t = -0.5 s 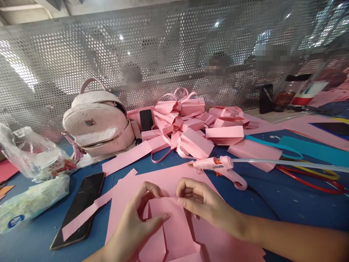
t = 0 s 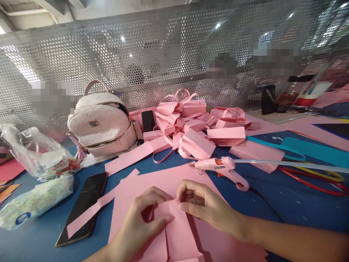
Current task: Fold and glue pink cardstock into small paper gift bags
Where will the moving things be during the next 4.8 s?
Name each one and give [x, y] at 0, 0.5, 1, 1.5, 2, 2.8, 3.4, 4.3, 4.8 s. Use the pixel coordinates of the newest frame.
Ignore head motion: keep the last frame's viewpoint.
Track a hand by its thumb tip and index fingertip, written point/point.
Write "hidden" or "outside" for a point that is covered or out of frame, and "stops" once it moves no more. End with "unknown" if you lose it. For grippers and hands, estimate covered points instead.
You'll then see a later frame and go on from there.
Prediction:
left hand: [174, 215]/[173, 211] [178, 222]/[177, 226] [178, 223]/[175, 231] [181, 225]/[183, 226] [183, 240]/[183, 237] [181, 232]/[184, 233] [181, 225]/[184, 223] [175, 217]/[179, 218] [175, 221]/[175, 236]
right hand: [175, 206]/[181, 203] [175, 216]/[180, 213] [175, 223]/[176, 217] [175, 217]/[169, 213] [179, 215]/[181, 225] [178, 217]/[182, 209] [176, 222]/[177, 218] [176, 226]/[173, 216] [176, 222]/[174, 215]

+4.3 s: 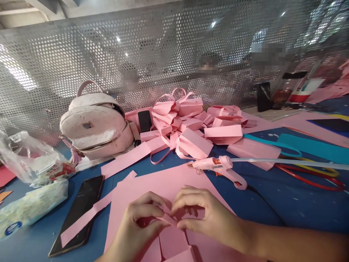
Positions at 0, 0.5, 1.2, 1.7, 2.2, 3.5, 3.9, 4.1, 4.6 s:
partly folded pink cardstock bag: [172, 244] [172, 246] [172, 244] [179, 249] [179, 251] [175, 243] [175, 242] [175, 243] [176, 248]
left hand: [172, 220]/[177, 222] [173, 225]/[173, 240] [172, 224]/[170, 228] [178, 234]/[174, 244] [176, 231]/[175, 252] [168, 213]/[168, 221] [169, 214]/[167, 222] [168, 214]/[166, 225] [168, 220]/[166, 232]
right hand: [174, 229]/[170, 219] [174, 226]/[172, 218] [172, 208]/[178, 213] [180, 242]/[179, 220] [177, 252]/[178, 223] [173, 216]/[172, 201] [176, 211]/[167, 195] [176, 213]/[165, 203] [175, 225]/[167, 213]

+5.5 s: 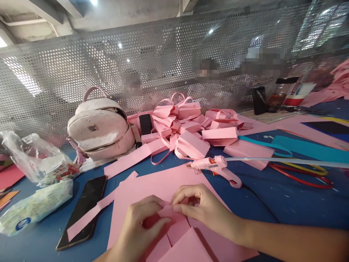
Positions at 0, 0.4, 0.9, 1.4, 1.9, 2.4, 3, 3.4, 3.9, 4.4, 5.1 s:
partly folded pink cardstock bag: [177, 239] [176, 244] [176, 242] [178, 247] [181, 254] [173, 245] [185, 259] [172, 254] [167, 246] [166, 238] [163, 229]
pink hot glue gun: [214, 164] [214, 164] [214, 164] [214, 164] [214, 164] [214, 164] [214, 164] [214, 164] [215, 166] [216, 180] [199, 180]
left hand: [170, 216]/[171, 222] [167, 211]/[169, 205] [164, 210]/[168, 213] [171, 212]/[167, 219] [169, 212]/[163, 225] [164, 202]/[159, 214] [167, 214]/[166, 217] [165, 217]/[165, 211] [158, 205]/[157, 210] [158, 201]/[157, 209] [155, 198]/[156, 202]
right hand: [171, 207]/[172, 212] [169, 211]/[170, 214] [172, 213]/[172, 214] [172, 214]/[175, 217] [174, 214]/[177, 219] [174, 202]/[184, 208] [194, 217]/[207, 229] [187, 208]/[183, 212] [231, 182]/[231, 172] [225, 192]/[219, 182] [208, 190]/[209, 198]

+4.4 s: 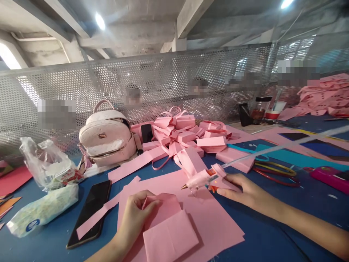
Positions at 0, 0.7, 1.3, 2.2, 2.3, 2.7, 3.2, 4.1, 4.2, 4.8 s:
partly folded pink cardstock bag: [169, 228] [165, 223] [167, 226] [167, 226] [167, 226] [166, 224] [167, 223] [167, 220] stops
pink hot glue gun: [208, 178] [195, 178] [194, 182] [195, 182] [196, 182] [197, 181] [198, 181] [199, 179] [199, 179] [200, 176]
left hand: [162, 197]/[160, 205] [158, 196]/[159, 201] [159, 199]/[160, 203] [158, 199]/[160, 204] [159, 199]/[159, 204] [158, 198]/[159, 201] [157, 196]/[159, 198] stops
right hand: [214, 186]/[211, 181] [202, 185]/[203, 194] [199, 189]/[202, 197] [199, 192]/[202, 204] [199, 193]/[203, 204] [199, 189]/[197, 198] [200, 190]/[201, 198] [202, 189]/[205, 198] [202, 189]/[204, 197] [200, 183]/[193, 191]

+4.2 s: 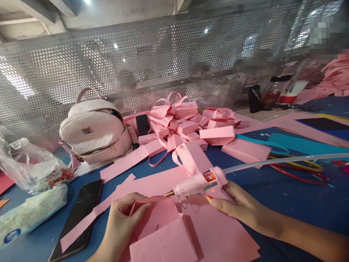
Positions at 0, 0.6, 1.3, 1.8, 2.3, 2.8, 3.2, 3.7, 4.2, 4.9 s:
partly folded pink cardstock bag: [162, 233] [161, 231] [160, 230] [159, 231] [160, 231] [162, 233] [163, 238] [163, 241] [163, 239] [159, 232]
right hand: [207, 197]/[209, 205] [206, 193]/[195, 198] [207, 190]/[204, 188] [209, 190]/[210, 191] [210, 190]/[210, 193] [209, 191]/[212, 196] [207, 194]/[209, 199] [204, 195]/[212, 205] unknown

